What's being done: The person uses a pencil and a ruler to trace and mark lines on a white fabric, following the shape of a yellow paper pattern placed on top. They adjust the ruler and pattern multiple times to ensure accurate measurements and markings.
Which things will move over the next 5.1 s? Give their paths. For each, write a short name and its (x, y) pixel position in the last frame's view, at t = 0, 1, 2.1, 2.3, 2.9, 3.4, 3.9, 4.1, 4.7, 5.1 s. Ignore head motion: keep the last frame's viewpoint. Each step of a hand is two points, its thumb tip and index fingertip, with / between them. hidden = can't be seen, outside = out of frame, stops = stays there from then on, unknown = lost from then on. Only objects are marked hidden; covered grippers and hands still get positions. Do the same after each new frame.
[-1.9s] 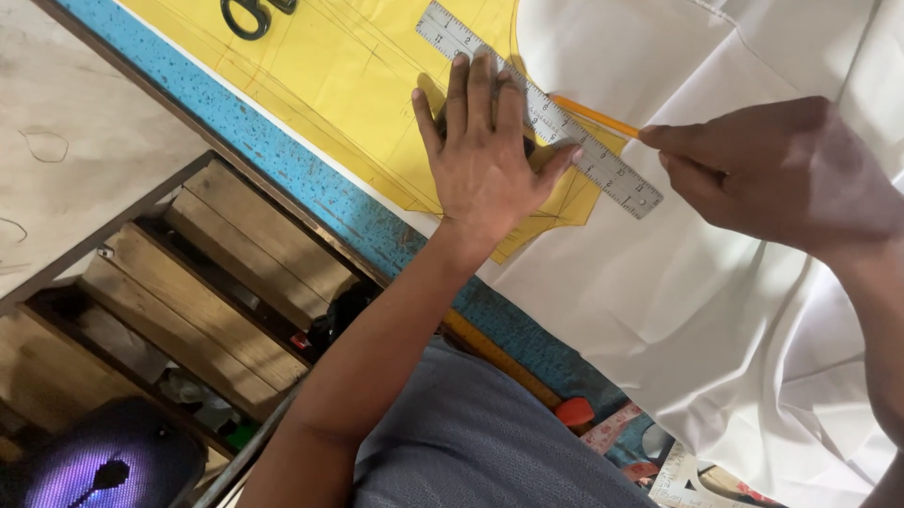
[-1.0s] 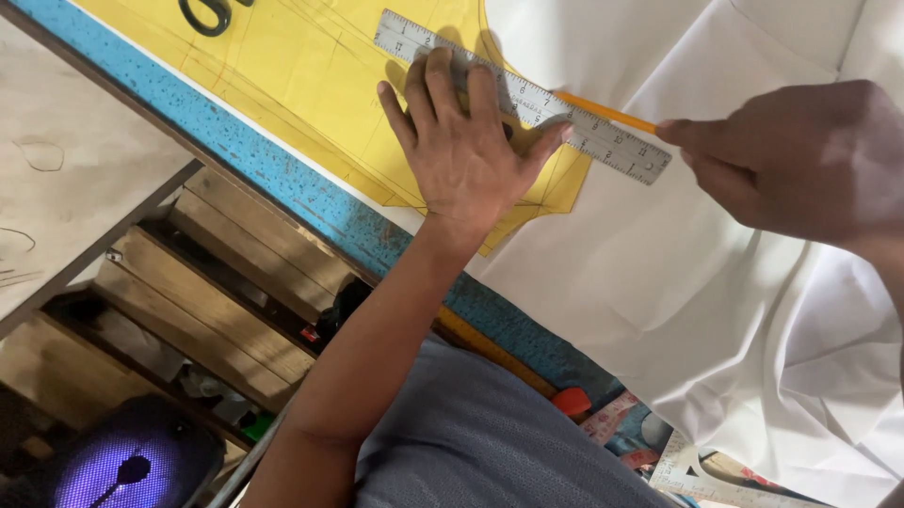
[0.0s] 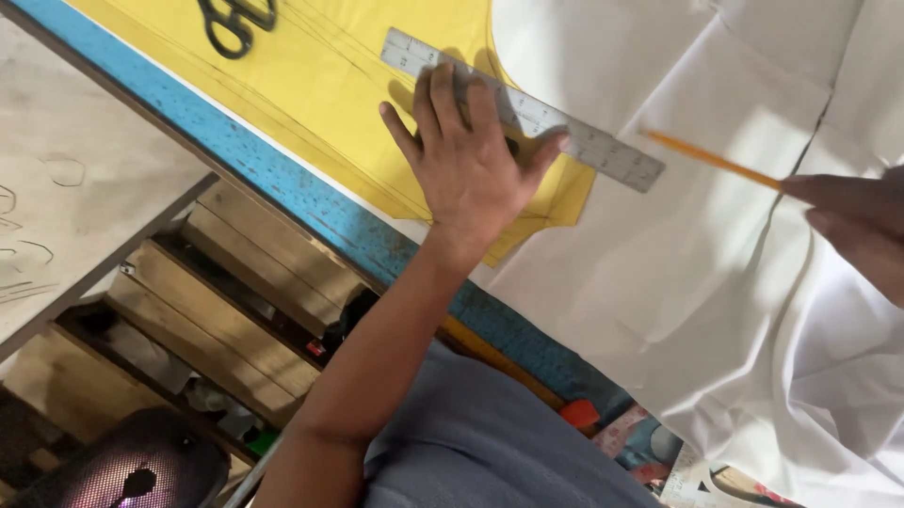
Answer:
metal ruler: (523, 110) (462, 37) (479, 18) (483, 3) outside (498, 6) (499, 3) (494, 19) (507, 15) (538, 13)
orange-yellow pencil: (626, 138) (572, 123) (534, 116) (529, 113) (510, 94) (501, 69) (495, 78) (532, 152) (565, 231) (647, 229)
left hand: (567, 128)/(477, 81) (516, 85)/outside (506, 67)/outside (504, 61)/outside (499, 55)/outside (498, 49)/outside (496, 51)/outside outside outside outside

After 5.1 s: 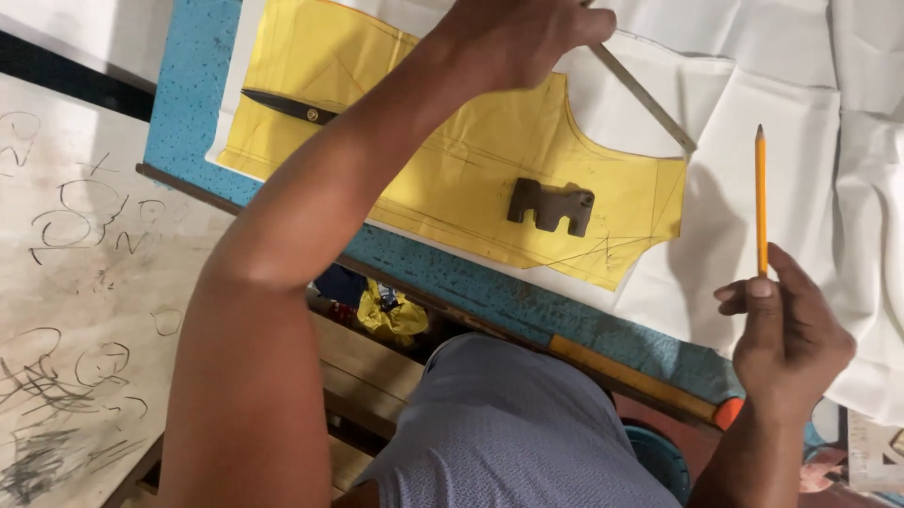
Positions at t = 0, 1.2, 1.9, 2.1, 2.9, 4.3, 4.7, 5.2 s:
metal ruler: (629, 82) (483, 74) (491, 69) (491, 69) (498, 69) (375, 41) (374, 33) (382, 34)
orange-yellow pencil: (761, 203) (502, 28) (493, 33) (493, 34) (564, 43) (500, 22) (387, 5) outside
left hand: (536, 34)/(560, 41) (530, 87)/(443, 57) (536, 79)/(451, 54) (536, 77)/(452, 52) (543, 81)/(461, 55) (419, 58)/(339, 19) (422, 52)/(341, 12) (421, 47)/(343, 7)
right hand: (760, 278)/(771, 249) (546, 20)/(520, 16) (549, 16)/(512, 29) (548, 18)/(512, 34) (623, 20)/(585, 41) (550, 42)/(530, 19) (435, 13)/(410, 5) outside

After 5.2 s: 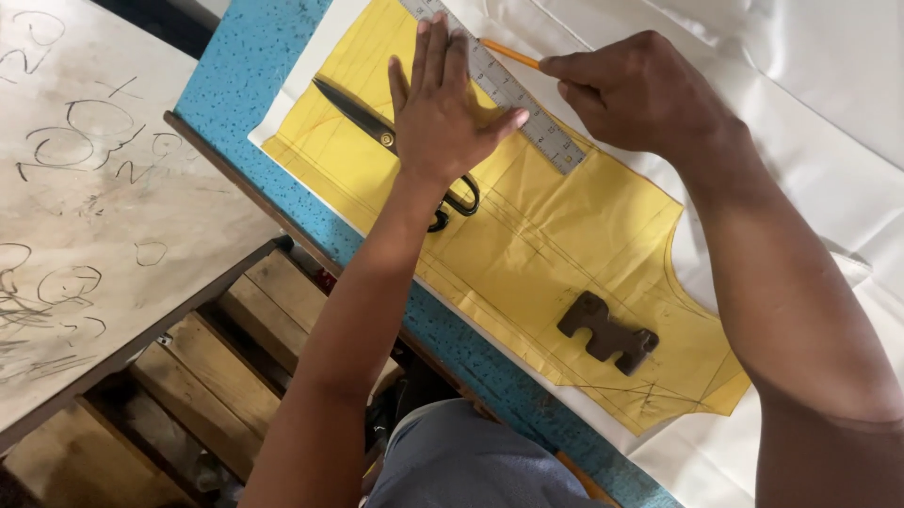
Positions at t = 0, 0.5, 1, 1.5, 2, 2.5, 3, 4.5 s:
metal ruler: (492, 78) (494, 83) (501, 84) (491, 78) (487, 76) (479, 74) (449, 41) (446, 34)
orange-yellow pencil: (517, 56) (523, 72) (564, 101) (575, 116) (605, 139) (654, 134) (491, 16) (452, 4)
left hand: (531, 110)/(459, 30) (530, 111)/(459, 34) (530, 109)/(458, 36) (531, 112)/(457, 42) (534, 111)/(459, 48) (519, 100)/(442, 26) (488, 72)/(408, 7) (487, 64)/outside
right hand: (561, 76)/(540, 66) (574, 97)/(546, 89) (612, 128)/(590, 119) (631, 140)/(593, 130) (661, 174)/(636, 160) (722, 173)/(701, 146) (542, 48)/(519, 24) (506, 21)/(495, 36)

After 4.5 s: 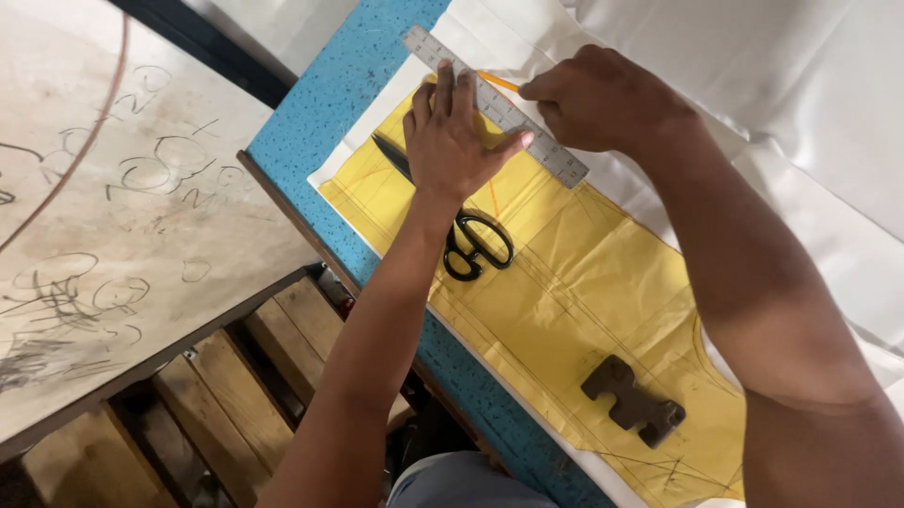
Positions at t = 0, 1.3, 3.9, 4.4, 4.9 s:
metal ruler: (496, 106) (498, 110) hidden (336, 143) (383, 128)
orange-yellow pencil: (504, 83) (539, 110) (515, 396) (409, 203) (452, 203)
black tailor's scissors: (410, 169) (410, 169) (410, 169) (429, 198) (470, 214)
right hand: (552, 101)/(541, 111) (584, 125)/(563, 140) (531, 417)/(531, 409) (431, 231)/(433, 200) (471, 228)/(475, 214)

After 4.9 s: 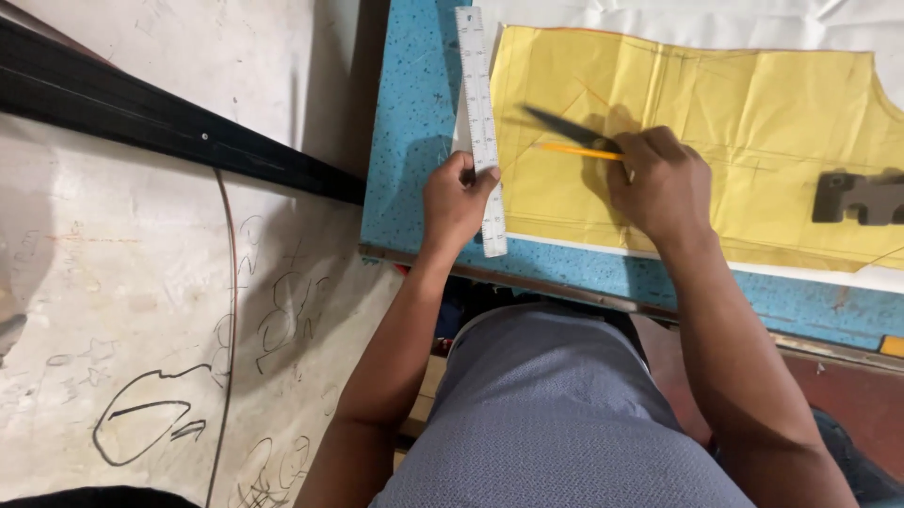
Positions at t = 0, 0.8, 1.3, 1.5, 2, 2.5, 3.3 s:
metal ruler: (482, 131) (534, 125) (512, 126) (501, 118) (496, 124) stops
orange-yellow pencil: (583, 151) (512, 182) (438, 169) (451, 162) (456, 163) (473, 170) (474, 180)
black tailor's scissors: (610, 147) (660, 139) stops
left hand: (498, 173)/(481, 182) (507, 190)/(522, 180) (464, 188)/(449, 186) (473, 190)/(460, 186) (470, 194)/(459, 185) (479, 195)/(471, 192) (476, 201)/(469, 184)
right hand: (618, 158)/(617, 143) (537, 227)/(532, 199) (500, 218)/(511, 138) (489, 211)/(502, 130) stops

